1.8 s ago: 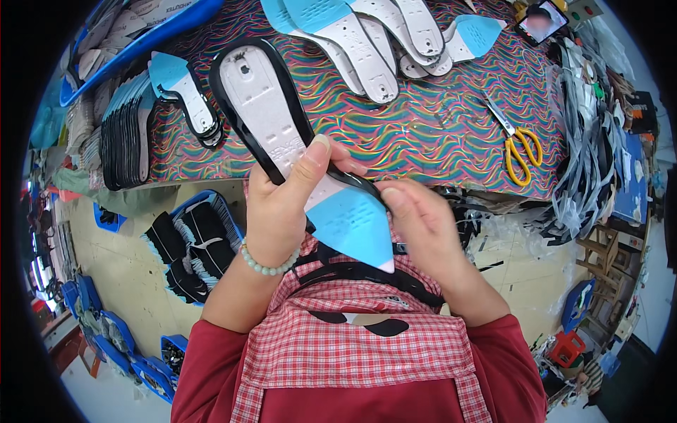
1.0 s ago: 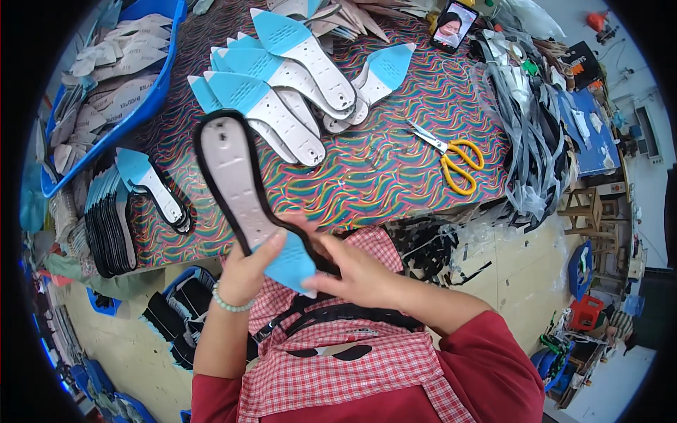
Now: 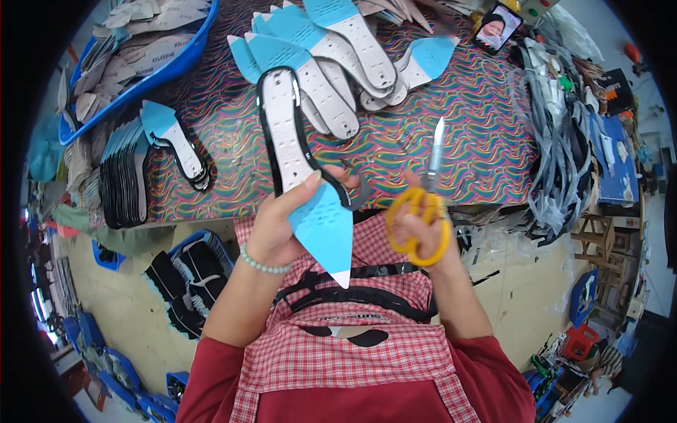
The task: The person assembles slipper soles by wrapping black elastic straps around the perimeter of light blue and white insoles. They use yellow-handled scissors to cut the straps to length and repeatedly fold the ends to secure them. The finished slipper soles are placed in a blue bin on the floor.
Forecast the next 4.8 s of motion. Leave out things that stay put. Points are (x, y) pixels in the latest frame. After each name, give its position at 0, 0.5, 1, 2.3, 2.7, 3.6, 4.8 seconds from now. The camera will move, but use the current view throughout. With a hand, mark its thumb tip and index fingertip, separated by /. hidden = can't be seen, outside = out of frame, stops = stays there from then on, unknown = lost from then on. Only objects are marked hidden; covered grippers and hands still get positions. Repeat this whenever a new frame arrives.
blue and white insole: (301, 182) (254, 183) (287, 177) (281, 214) (152, 150) (162, 142) (162, 142)
yellow-handled scissors: (428, 199) (429, 240) (393, 226) (471, 151) stops
short black strap: (358, 196) (328, 179) (348, 183) (338, 170) hidden hidden hidden
long black strap: hidden hidden hidden hidden hidden (200, 308) (181, 272)
left hand: (311, 175)/(337, 171) (278, 174)/(308, 169) (302, 164)/(337, 167) (236, 175)/(288, 146) (188, 203)/(190, 179) (192, 308)/(194, 283) (178, 295)/(182, 253)
right hand: (409, 216)/(412, 172) (394, 252)/(399, 192) (377, 254)/(380, 195) (346, 248)/(345, 251) (371, 180)/(377, 165) (219, 323)/(217, 308) (196, 284)/(203, 269)

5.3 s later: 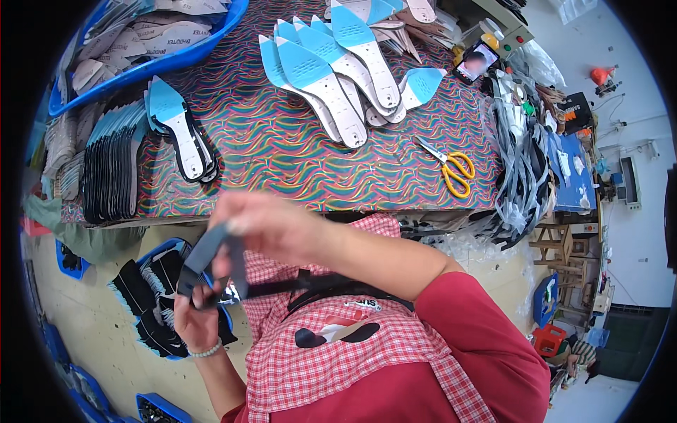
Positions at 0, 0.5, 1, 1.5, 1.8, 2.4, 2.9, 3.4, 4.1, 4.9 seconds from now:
long black strap: (209, 259) (371, 273) (480, 268) (593, 327) (488, 300) (294, 279) (360, 285) (392, 178) (354, 247) (398, 163)
left hand: (185, 288)/(197, 281) (180, 330)/(186, 325) (368, 297)/(393, 265) (467, 268)/(464, 260) unknown
right hand: (229, 212)/(222, 235) (575, 147)/(573, 140) (620, 249)/(618, 237) unknown

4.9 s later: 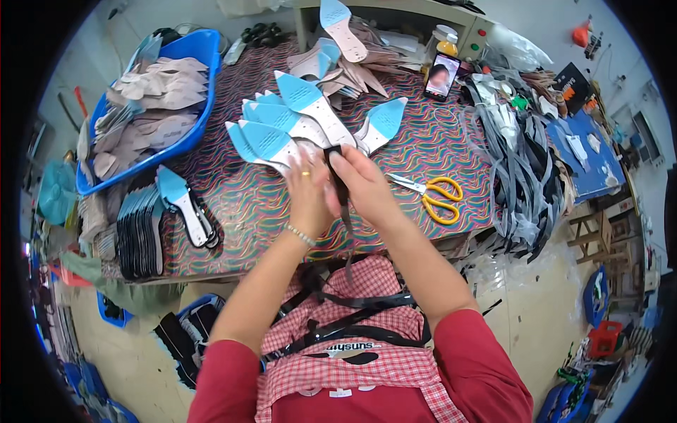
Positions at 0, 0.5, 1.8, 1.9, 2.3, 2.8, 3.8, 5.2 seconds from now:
blue and white insole: (267, 163) (242, 178) (261, 229) (260, 229) (256, 226) (231, 234) (225, 216) (262, 239)
long black strap: (344, 211) (360, 229) (313, 248) (308, 249) (301, 248) (281, 243) (295, 244) (304, 214)
left hand: (335, 202)/(324, 168) (257, 251)/(250, 204) (275, 231)/(276, 216) (277, 233)/(276, 219) (282, 236)/(282, 218) (236, 217)/(259, 199) (270, 214)/(291, 225) (288, 259)/(287, 242)
right hand: (335, 160)/(324, 162) (317, 160)/(313, 154) (302, 233)/(305, 224) (300, 233)/(303, 223) (298, 241)/(300, 230) (296, 248)/(291, 245) (309, 233)/(305, 202) (290, 232)/(276, 185)

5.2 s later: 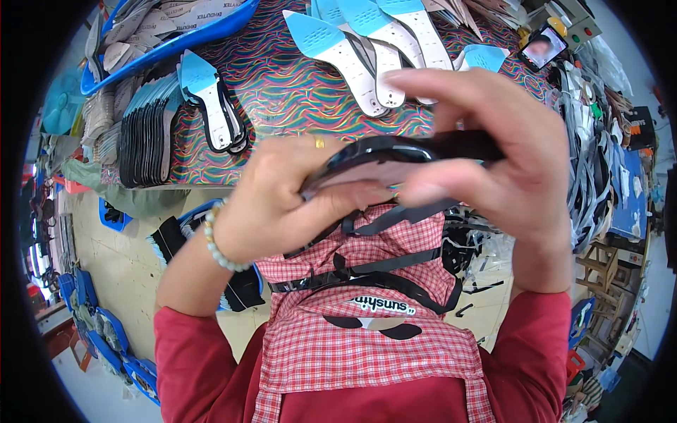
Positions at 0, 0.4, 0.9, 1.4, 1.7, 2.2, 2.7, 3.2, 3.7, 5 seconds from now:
blue and white insole: (365, 174) (340, 172) (331, 169) (335, 162) (316, 171) (347, 145) (345, 155) (334, 128) (342, 122) (201, 105)
yellow-handled scissors: (504, 158) (504, 158) (504, 158) (504, 158) (504, 158) (504, 158) (504, 158) (488, 210) (444, 198) (513, 144)
long black strap: (428, 148) (381, 167) (372, 180) (368, 180) (372, 186) (385, 180) (427, 175) (393, 131) (402, 151) (394, 181)
left hand: (369, 201)/(372, 175) (355, 164)/(363, 129) (328, 133)/(360, 148) (335, 110)/(375, 124) (336, 148)/(364, 160) (377, 144)/(384, 159) (356, 166)/(372, 165) (338, 112)/(369, 114) (352, 114)/(376, 120) (213, 153)/(217, 140)
right hand: (414, 174)/(408, 88) (385, 188)/(395, 170) (380, 200)/(391, 188) (369, 202)/(393, 192) (402, 187)/(394, 186) (388, 197)/(388, 199) (468, 172)/(467, 156) (469, 211)/(486, 174) (431, 206)/(448, 159) (400, 217)/(383, 212)

